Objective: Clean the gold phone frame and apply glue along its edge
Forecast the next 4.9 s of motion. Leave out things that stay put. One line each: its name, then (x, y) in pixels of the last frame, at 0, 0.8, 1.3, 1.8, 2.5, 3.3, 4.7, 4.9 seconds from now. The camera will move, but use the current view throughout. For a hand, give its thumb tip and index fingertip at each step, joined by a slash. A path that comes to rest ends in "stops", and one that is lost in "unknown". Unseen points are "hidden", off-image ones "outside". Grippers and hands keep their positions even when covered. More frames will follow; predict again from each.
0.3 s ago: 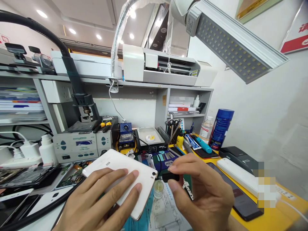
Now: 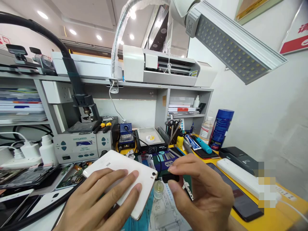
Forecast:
white smartphone with gold frame: (121, 180) (123, 179) (108, 165) (121, 166) (132, 175) (127, 185) (122, 183) (122, 183)
small black bottle cap: (170, 178) (177, 166) (175, 152) (176, 151) (181, 149) (164, 167) (163, 173) (160, 179)
left hand: (122, 204)/(138, 191) (122, 195)/(135, 184) (113, 157)/(111, 158) (121, 169)/(120, 164) (128, 180)/(136, 175) (108, 204)/(124, 194) (157, 196)/(154, 161) (155, 194)/(157, 163)
right hand: (173, 179)/(172, 175) (179, 167)/(179, 163) (177, 154)/(175, 150) (176, 152)/(174, 149) (178, 150)/(176, 147) (164, 171)/(161, 169) (164, 178)/(155, 174) (164, 182)/(152, 179)

